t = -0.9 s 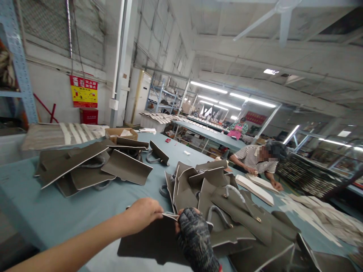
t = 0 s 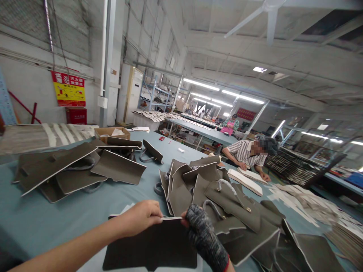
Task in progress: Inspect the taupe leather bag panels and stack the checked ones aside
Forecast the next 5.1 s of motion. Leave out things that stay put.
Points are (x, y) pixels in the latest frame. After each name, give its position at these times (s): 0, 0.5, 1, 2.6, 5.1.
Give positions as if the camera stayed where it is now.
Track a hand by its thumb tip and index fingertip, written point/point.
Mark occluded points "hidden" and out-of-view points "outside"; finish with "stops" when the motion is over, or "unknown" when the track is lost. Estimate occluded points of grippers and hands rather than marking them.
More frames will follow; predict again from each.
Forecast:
taupe leather bag panel: (150, 243) (147, 246) (138, 158) (141, 158) (141, 158)
taupe leather bag panel: (179, 191) (179, 191) (181, 194) (151, 221) hidden
left hand: (161, 218)/(162, 226) (163, 223)/(165, 229) (135, 161)/(134, 164) (133, 199)/(142, 209) (178, 240)/(180, 233)
right hand: (187, 218)/(182, 220) (178, 222)/(176, 228) (184, 212)/(184, 206) (173, 214)/(174, 218) unknown

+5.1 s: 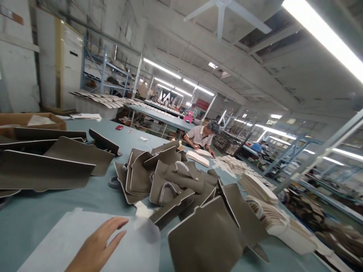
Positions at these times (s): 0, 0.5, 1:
taupe leather bag panel: (172, 209) (177, 204) (155, 194)
left hand: (125, 231)/(129, 223) (164, 204)/(165, 204) (140, 191)/(142, 196)

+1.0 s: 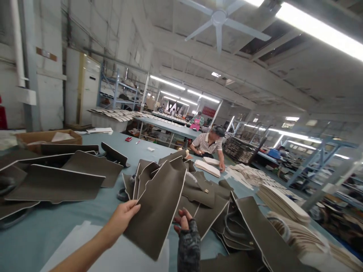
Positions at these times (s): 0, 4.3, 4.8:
taupe leather bag panel: (158, 208) (52, 157) (52, 157)
taupe leather bag panel: hidden (68, 234) (77, 237)
left hand: (144, 204)/(147, 210) (96, 246)/(107, 238) (89, 266)/(109, 249)
right hand: (185, 216)/(183, 212) (134, 241)/(136, 232) (135, 230)/(134, 229)

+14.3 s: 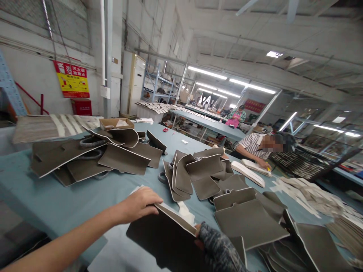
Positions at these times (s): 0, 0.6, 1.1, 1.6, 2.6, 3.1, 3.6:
taupe leather bag panel: (164, 238) (168, 247) (176, 251) (174, 241) hidden (160, 184) (138, 133)
left hand: (160, 211)/(167, 203) (160, 214)/(163, 217) (172, 219)/(172, 227) (171, 213)/(169, 221) unknown

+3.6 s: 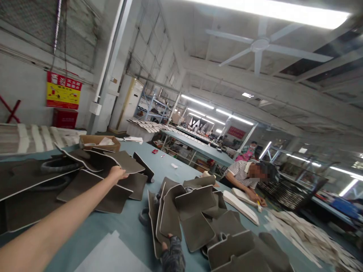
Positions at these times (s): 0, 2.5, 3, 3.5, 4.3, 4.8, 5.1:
taupe leather bag panel: (125, 162) (137, 171) stops
taupe leather bag panel: (170, 214) outside outside outside outside outside outside
left hand: (131, 165)/(130, 167) outside outside outside outside outside outside/(139, 261)
right hand: (159, 241)/(163, 230) outside outside unknown

